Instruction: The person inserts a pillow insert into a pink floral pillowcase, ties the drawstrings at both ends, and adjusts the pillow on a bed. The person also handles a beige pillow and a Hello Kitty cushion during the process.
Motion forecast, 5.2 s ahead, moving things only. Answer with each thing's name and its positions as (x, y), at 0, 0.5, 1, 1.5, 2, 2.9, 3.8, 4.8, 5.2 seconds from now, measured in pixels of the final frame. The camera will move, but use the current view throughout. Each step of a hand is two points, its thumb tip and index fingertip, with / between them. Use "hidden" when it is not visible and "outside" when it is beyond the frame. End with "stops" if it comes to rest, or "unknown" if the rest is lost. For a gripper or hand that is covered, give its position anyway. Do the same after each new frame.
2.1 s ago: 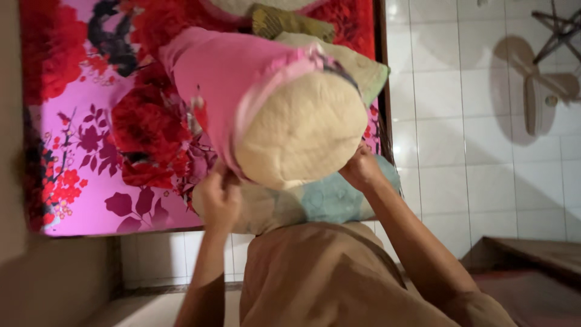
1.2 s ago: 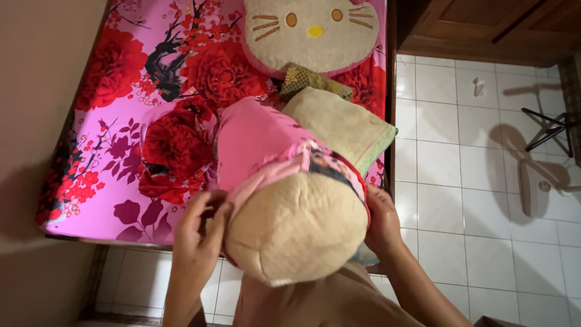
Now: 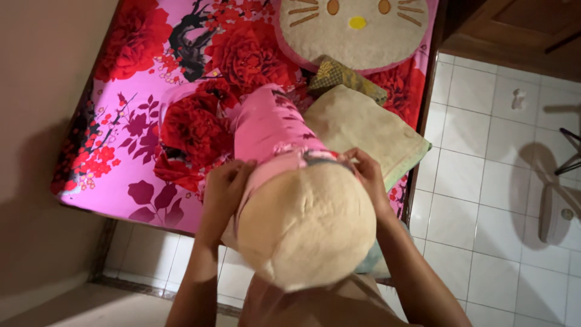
beige bolster pillow insert: (303, 209) (327, 229) (322, 252) (320, 198) (325, 209) (218, 198) (241, 124) (272, 105) (276, 123)
pink floral bolster pillowcase: (272, 132) (283, 145) (288, 163) (265, 146) (258, 154) (197, 106) (165, 180) (175, 105) (193, 106)
left hand: (251, 163)/(247, 177) (279, 167)/(273, 182) (253, 273)/(255, 268) (243, 231)/(246, 219) (251, 253)/(256, 241) (101, 195)/(112, 185) (113, 168)/(155, 150) (175, 152)/(195, 136) (161, 103)/(173, 124)
right hand: (341, 157)/(340, 165) (379, 207)/(371, 208) (383, 257)/(369, 245) (386, 203)/(369, 189) (392, 204)/(376, 185) (297, 231)/(292, 202) (300, 180)/(287, 165) (289, 150)/(284, 131) (303, 173)/(294, 151)

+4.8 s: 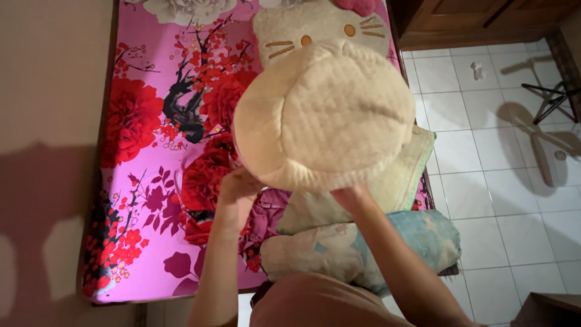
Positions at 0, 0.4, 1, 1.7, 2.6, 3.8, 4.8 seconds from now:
beige bolster pillow insert: (322, 118) (330, 132) (345, 187) (335, 239) (338, 252) (347, 250) (356, 238)
pink floral bolster pillowcase: (236, 145) (255, 140) (284, 133) (292, 162) (287, 168) (283, 176) (288, 168)
left hand: (255, 183)/(266, 165) (234, 143)/(246, 159) (247, 186)/(257, 199) (271, 177)/(270, 194) (294, 177)/(284, 186) (260, 223)/(261, 224) (248, 204)/(252, 227)
right hand: (343, 155)/(328, 141) (362, 171)/(344, 156) (396, 160)/(382, 156) (362, 177)/(361, 184) (337, 181)/(338, 186) (340, 168)/(346, 181) (388, 193)/(380, 193)

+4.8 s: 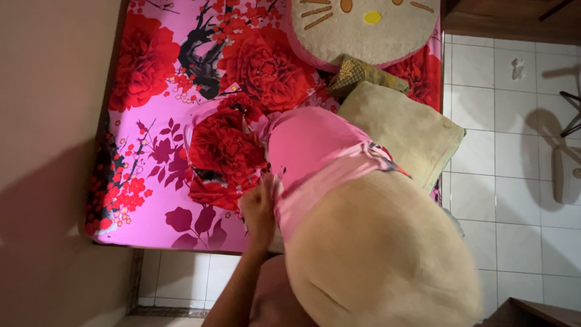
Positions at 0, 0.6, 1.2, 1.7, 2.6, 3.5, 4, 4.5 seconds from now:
beige bolster pillow insert: (372, 238) (422, 146) (404, 108) (461, 98) (458, 103) (437, 197) (422, 213) (407, 220)
pink floral bolster pillowcase: (313, 150) (299, 127) (288, 136) (324, 126) (332, 121) (335, 150) (329, 151) (336, 156)
left hand: (262, 178)/(263, 202) (289, 153)/(294, 151) (276, 145)/(288, 141) (321, 135)/(331, 145) (321, 131)/(324, 152) (368, 116)/(359, 118) (389, 107)/(360, 122) (368, 116)/(343, 134)
right hand: (419, 200)/(408, 196) (447, 162)/(417, 145) (354, 170)/(336, 159) (376, 143)/(419, 128) (437, 123)/(464, 157) (434, 260)/(446, 277) (410, 293)/(434, 326) (460, 277)/(501, 258)

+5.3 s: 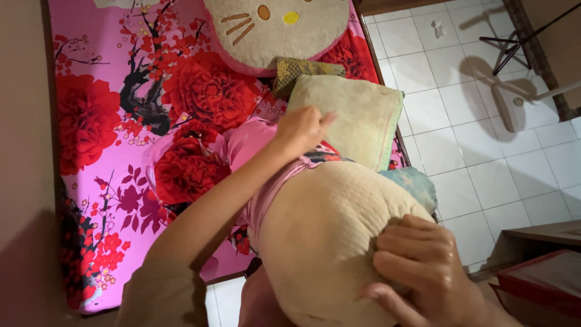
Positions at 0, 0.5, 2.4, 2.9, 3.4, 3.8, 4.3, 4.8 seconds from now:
beige bolster pillow insert: (329, 227) (326, 233) hidden hidden (218, 64) (132, 49) (122, 55) (110, 67)
pink floral bolster pillowcase: (263, 154) (270, 164) (236, 156) (230, 154) (228, 137) (225, 121) (212, 119) (214, 119)
left hand: (338, 118)/(314, 132) (334, 132)/(309, 144) (281, 127)/(288, 119) (260, 135)/(266, 125) (270, 116)/(195, 43) (161, 96)/(59, 25) (172, 90)/(59, 28) (157, 97)/(43, 53)
right hand: (359, 294)/(401, 277) (368, 325)/(397, 308) unknown

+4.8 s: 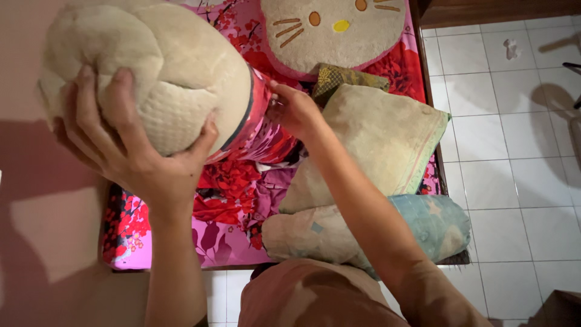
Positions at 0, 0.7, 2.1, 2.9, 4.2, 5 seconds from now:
beige bolster pillow insert: (172, 86) (193, 94) (111, 271) (257, 314) (354, 253) (312, 232)
pink floral bolster pillowcase: (259, 127) (270, 136) (236, 180) (273, 206) (283, 166) (307, 166)
left hand: (209, 114)/(121, 72) (190, 85)/(165, 65) (218, 226)/(172, 187) (230, 268)/(229, 242) (311, 153)/(304, 168) (329, 142)/(317, 149)
right hand: (274, 81)/(269, 85) (281, 134)/(280, 141) (246, 161)/(247, 165) (299, 201)/(300, 208) (307, 187)/(294, 174) outside/(353, 305)

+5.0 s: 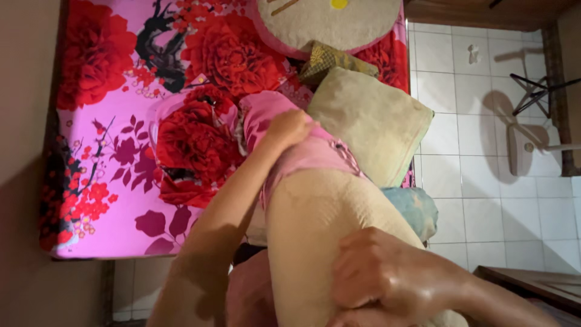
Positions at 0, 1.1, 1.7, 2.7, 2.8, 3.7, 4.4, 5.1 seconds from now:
beige bolster pillow insert: (329, 223) (377, 209) (357, 216) (357, 212) (349, 210) (386, 211) (385, 208) (349, 223)
pink floral bolster pillowcase: (295, 145) (297, 122) (290, 130) (293, 122) (292, 120) (324, 106) (322, 109) (312, 119)
left hand: (323, 122)/(307, 128) (294, 153)/(291, 160) (295, 160)/(287, 159) (278, 120)/(273, 140) (275, 105)/(270, 126) (330, 147)/(326, 150) (314, 147)/(299, 171) (271, 115)/(272, 115)
right hand: outside/(375, 303) (445, 213)/(451, 228) (399, 282)/(411, 257) (411, 275)/(427, 271) (422, 269)/(429, 260) (466, 249)/(448, 239) (465, 241)/(441, 235) (404, 290)/(419, 303)

